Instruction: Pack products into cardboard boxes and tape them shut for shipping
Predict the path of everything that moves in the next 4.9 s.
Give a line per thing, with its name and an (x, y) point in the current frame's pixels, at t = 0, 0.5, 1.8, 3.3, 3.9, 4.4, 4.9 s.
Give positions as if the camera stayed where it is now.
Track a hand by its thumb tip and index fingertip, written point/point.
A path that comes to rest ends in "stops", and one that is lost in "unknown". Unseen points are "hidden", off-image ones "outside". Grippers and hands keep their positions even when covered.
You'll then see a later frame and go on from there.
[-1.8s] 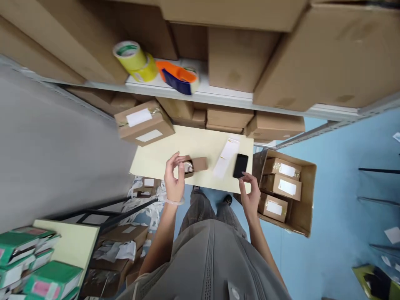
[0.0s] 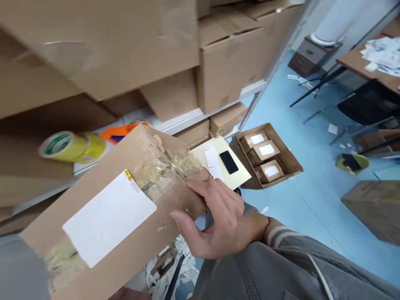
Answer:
taped cardboard parcel with white labels: (119, 212) (276, 150) (269, 137) (252, 153) (250, 151) (250, 156) (251, 157)
right hand: (173, 214)/(183, 187) (319, 152)/(321, 152) (280, 167)/(277, 164) (259, 168)/(263, 160) (257, 158)/(253, 151) (255, 159)/(252, 154) (279, 176)/(276, 173)

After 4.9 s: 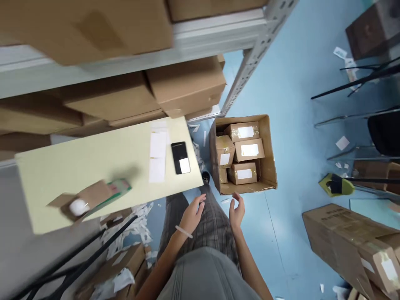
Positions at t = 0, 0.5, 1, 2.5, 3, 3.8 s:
green and pink product box: (97, 200) (97, 200) (97, 200) (46, 233) (75, 211) (96, 196)
left hand: (203, 205)/(206, 198) (81, 266)/(94, 243) (77, 238)/(37, 212) outside outside/(17, 239) (67, 215)/(87, 205)
right hand: (234, 202)/(234, 194) (150, 212)/(153, 197) (84, 229)/(106, 208) outside (51, 236)/(66, 236) (72, 210)/(85, 207)

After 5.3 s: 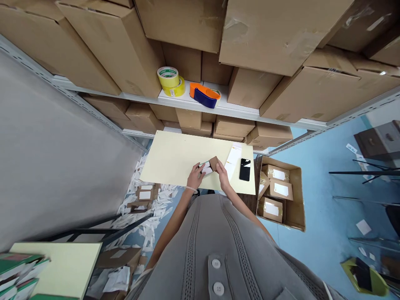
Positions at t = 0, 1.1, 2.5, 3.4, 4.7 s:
green and pink product box: (209, 167) (203, 170) (198, 163) (162, 149) (202, 158)
left hand: (204, 172)/(205, 164) (199, 176)/(198, 165) (194, 165)/(194, 159) (160, 153)/(157, 148) (198, 160)/(198, 151)
right hand: (217, 164)/(215, 158) (202, 174)/(200, 164) (198, 172)/(195, 157) (164, 155)/(156, 145) (211, 149)/(207, 155)

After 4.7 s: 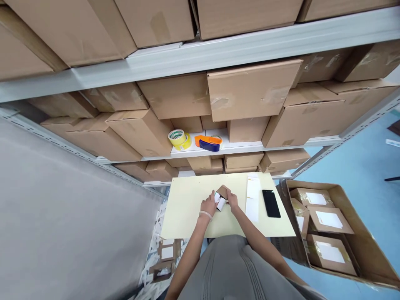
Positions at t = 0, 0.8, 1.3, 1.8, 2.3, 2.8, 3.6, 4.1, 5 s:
green and pink product box: (220, 200) (219, 198) (218, 197) (217, 197) (215, 196) (207, 194) (189, 190) stops
white bottle with shiny lid and strap: hidden hidden (217, 199) (215, 200) (212, 192) (207, 181) (193, 165) (203, 167) (207, 166)
left hand: (216, 203)/(214, 192) (216, 197)/(219, 189) (222, 204)/(214, 190) (217, 204)/(215, 191) (220, 205)/(214, 190) (212, 198)/(203, 188) (195, 188)/(180, 175) (197, 180)/(206, 179) (196, 181)/(212, 188)
right hand: (227, 187)/(225, 195) (226, 187)/(225, 194) (228, 186)/(230, 187) (217, 202)/(212, 194) (216, 205)/(207, 188) (213, 176)/(217, 158) (210, 140)/(209, 141) (215, 159)/(200, 152) (226, 155)/(205, 156)

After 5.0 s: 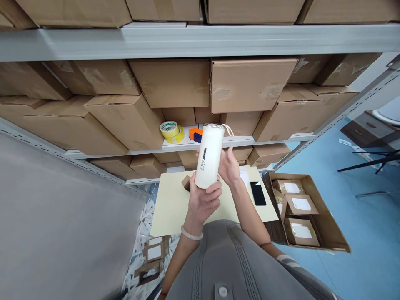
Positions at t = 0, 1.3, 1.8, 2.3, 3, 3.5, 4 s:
white bottle with shiny lid and strap: (209, 157) (216, 155) (211, 159) (211, 160) (206, 161) (208, 166) (192, 173)
left hand: (198, 172)/(215, 178) (198, 174)/(208, 171) (197, 173)/(214, 175) (192, 176)/(210, 172) (200, 176)/(214, 182) (200, 176)/(202, 176) (176, 181)/(189, 183)
right hand: (231, 145)/(207, 147) (222, 159)/(209, 152) (221, 162)/(201, 156) (220, 169)/(200, 157) (223, 144)/(211, 138) (228, 148)/(218, 145) (199, 163)/(201, 159)

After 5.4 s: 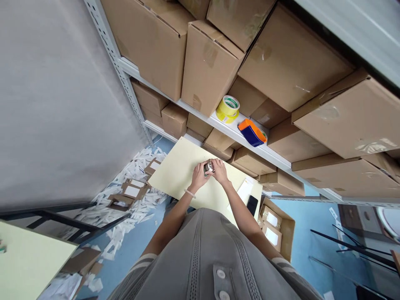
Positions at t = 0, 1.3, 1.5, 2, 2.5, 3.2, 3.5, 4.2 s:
green and pink product box: (209, 168) (210, 168) (208, 169) (206, 170) (206, 168) (184, 140) (186, 141) (186, 147)
right hand: (205, 171)/(209, 162) (209, 166)/(211, 157) (206, 170)/(206, 160) (202, 171)/(206, 160) (204, 169)/(203, 160) (183, 145)/(181, 135) (184, 146)/(183, 134) (207, 172)/(217, 158)

